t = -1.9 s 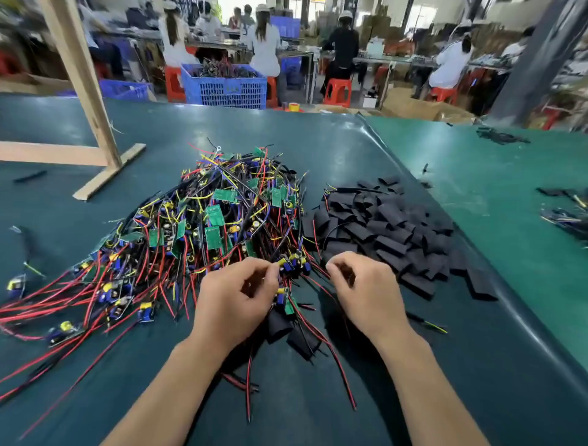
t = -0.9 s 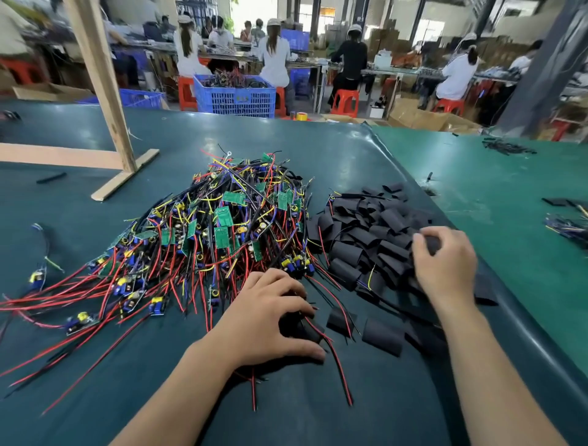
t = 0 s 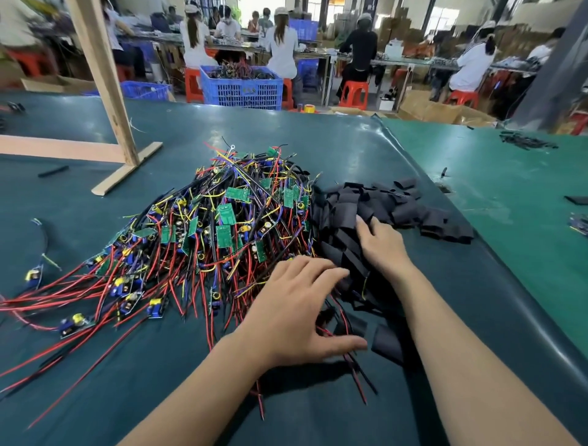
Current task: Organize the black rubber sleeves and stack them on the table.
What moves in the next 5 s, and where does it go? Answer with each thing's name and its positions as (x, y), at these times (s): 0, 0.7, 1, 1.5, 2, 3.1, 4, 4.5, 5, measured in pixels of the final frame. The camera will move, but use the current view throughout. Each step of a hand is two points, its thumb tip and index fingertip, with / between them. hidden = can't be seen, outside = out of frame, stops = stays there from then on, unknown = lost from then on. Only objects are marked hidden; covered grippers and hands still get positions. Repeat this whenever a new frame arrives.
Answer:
pile of black rubber sleeves: (363, 235) (366, 235) (360, 236) (343, 240) (342, 234) (331, 223) (288, 232) (267, 229) (296, 226)
pile of wired circuit boards: (210, 230) (210, 230) (210, 230) (210, 230) (210, 230) (207, 232) (185, 226) (166, 225) (164, 231)
left hand: (368, 341)/(345, 273) (365, 303)/(348, 280) (363, 294)/(351, 281) (435, 347)/(425, 309) (386, 307)/(388, 311) (370, 266)/(366, 263) (325, 260)/(323, 260) (303, 256)/(298, 258) (336, 267)/(320, 264)
right hand: (357, 218)/(365, 228) (433, 192)/(424, 197) (408, 189)/(407, 193) (354, 197)/(346, 197) (416, 195)/(397, 185) (337, 162)/(342, 185) (310, 184)/(303, 192) (284, 177)/(278, 189) (375, 194)/(379, 210)

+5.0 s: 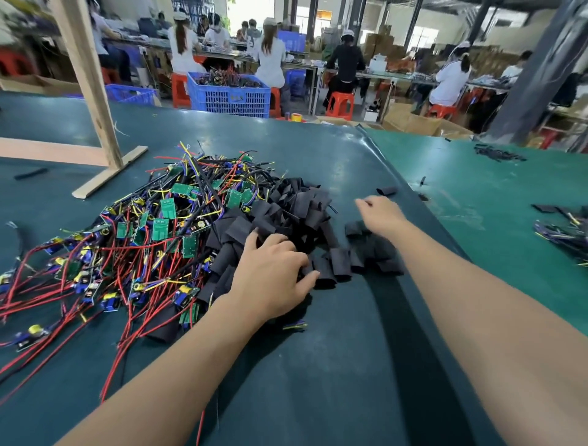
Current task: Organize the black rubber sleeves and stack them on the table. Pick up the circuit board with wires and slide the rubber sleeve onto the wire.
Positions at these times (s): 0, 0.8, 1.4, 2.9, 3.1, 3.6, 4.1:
pile of black rubber sleeves: (280, 230) (271, 256) (277, 250) stops
circuit board with wires: hidden hidden hidden (321, 279) (323, 279) (338, 268) (304, 274)
left hand: (319, 269)/(303, 267) (241, 277)/(229, 279) (185, 256)/(188, 256) (318, 276)/(321, 276) (325, 290)/(325, 284) (285, 288)/(290, 286) (277, 257)/(285, 256)
right hand: (358, 200)/(362, 215) (333, 250)/(333, 263) (300, 293)/(300, 292) (325, 263)/(322, 264) (322, 260)/(325, 268) (357, 250)/(354, 256) (324, 268)/(338, 267)

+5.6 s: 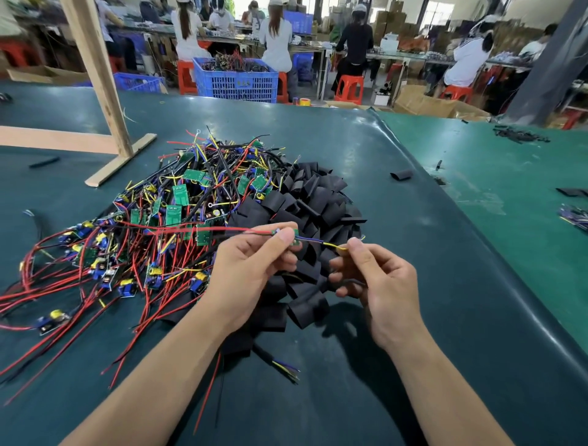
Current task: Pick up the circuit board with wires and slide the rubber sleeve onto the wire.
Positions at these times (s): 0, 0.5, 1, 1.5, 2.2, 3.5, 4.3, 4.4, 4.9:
circuit board with wires: (287, 237) (317, 254) (372, 242) (373, 243) (388, 245) (363, 263) (362, 262) (358, 265) (354, 270)
black rubber sleeve: hidden hidden (296, 250) (280, 232) (271, 238) (270, 246) (272, 241) stops
left hand: (288, 237)/(297, 228) (315, 264)/(306, 238) (300, 267)/(307, 243) (280, 243)/(285, 222) (273, 252)/(274, 220) (270, 261)/(276, 235) (273, 255)/(275, 230) stops
right hand: (348, 241)/(337, 254) (326, 263)/(322, 233) (368, 245)/(366, 220) (365, 247)/(366, 221) (385, 248)/(376, 231) (353, 249)/(339, 258) (348, 250)/(338, 256) (344, 253)/(334, 258) (340, 262)/(329, 260)

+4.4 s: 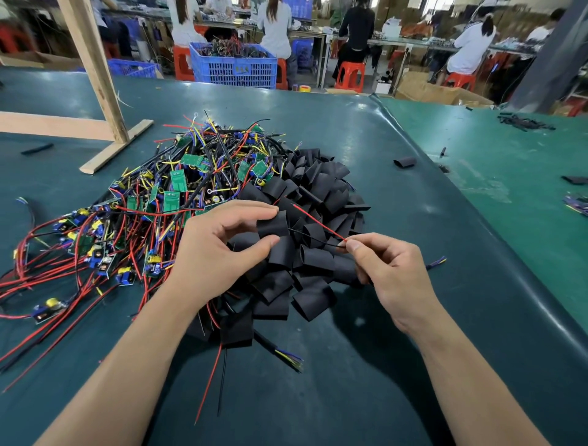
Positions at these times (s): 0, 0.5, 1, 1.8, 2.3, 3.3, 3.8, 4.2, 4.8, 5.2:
circuit board with wires: (363, 252) (359, 257) (347, 264) (337, 278) (332, 282) (335, 254) (322, 260) (320, 253) (320, 257) (320, 258)
black rubber sleeve: (272, 224) (272, 225) (299, 255) (285, 246) (286, 252) (305, 253) (299, 263) (294, 255) (300, 257) (302, 260)
left hand: (275, 240)/(275, 214) (274, 238)/(276, 213) (296, 266)/(304, 244) (282, 257)/(288, 234) (284, 266)/(288, 241) (296, 265)/(297, 246) (294, 291)/(317, 265) (303, 268)/(308, 235) (308, 270)/(314, 233) (310, 271)/(313, 247)
right hand: (349, 240)/(338, 245) (344, 248)/(333, 247) (326, 261)/(317, 256) (347, 296)/(348, 278) (334, 287)/(339, 279) (344, 264)/(343, 249) (331, 265)/(330, 252) (331, 261)/(332, 244) (327, 267)/(327, 253) (328, 266)/(329, 249)

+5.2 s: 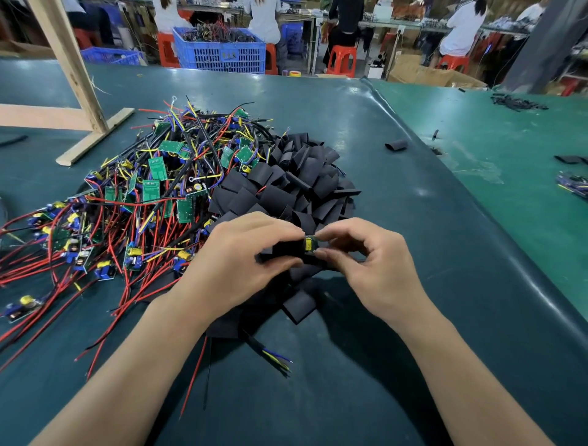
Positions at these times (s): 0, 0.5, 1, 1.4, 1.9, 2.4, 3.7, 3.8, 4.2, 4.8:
circuit board with wires: (308, 245) (305, 245) (306, 245) (297, 241) (287, 246) (289, 249) (424, 229) stops
black rubber sleeve: (288, 247) (289, 251) (292, 250) (285, 242) (283, 246) (286, 249) hidden hidden hidden (422, 226)
left hand: (297, 258)/(300, 234) (301, 261)/(308, 234) (301, 256)/(302, 232) (301, 255)/(295, 221) (299, 260)/(293, 229) (300, 263)/(292, 234) (281, 252)/(270, 238) (276, 253)/(270, 231) (254, 240)/(255, 216) (199, 190)/(195, 179)
right hand: (316, 252)/(316, 235) (317, 254)/(316, 241) (313, 254)/(315, 241) (313, 250)/(314, 237) (308, 257)/(306, 242) (309, 258)/(308, 243) (414, 219)/(420, 217) (397, 223)/(398, 219) (421, 236)/(402, 231) (298, 238)/(300, 229)

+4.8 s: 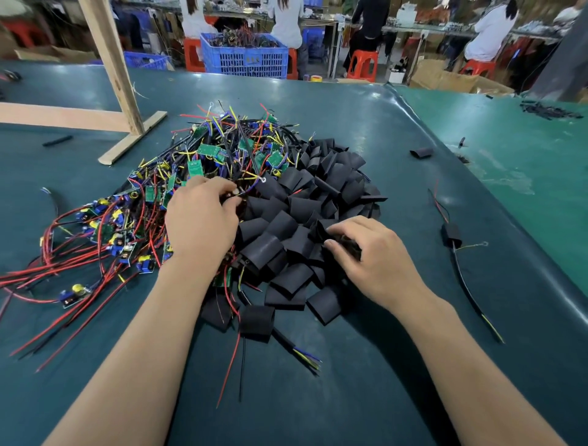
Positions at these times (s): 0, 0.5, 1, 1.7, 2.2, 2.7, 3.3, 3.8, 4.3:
circuit board with wires: (231, 195) (338, 213) (363, 213) (316, 219) (318, 216) (322, 208) (326, 213) (317, 215) (336, 216)
left hand: (234, 192)/(230, 182) (321, 212)/(326, 202) (292, 207)/(288, 214) (293, 201)/(311, 211) (278, 200)/(296, 206) (261, 194)/(275, 196) (259, 197)/(265, 183) (250, 183)/(253, 180) (302, 222)/(313, 209)
right hand: (328, 242)/(329, 233) (350, 209)/(341, 205) (383, 202)/(377, 201) (352, 222)/(358, 209) (351, 220)/(360, 212) (361, 215)/(371, 207) (366, 210)/(375, 199) (373, 209)/(375, 204) (383, 206)/(381, 213)

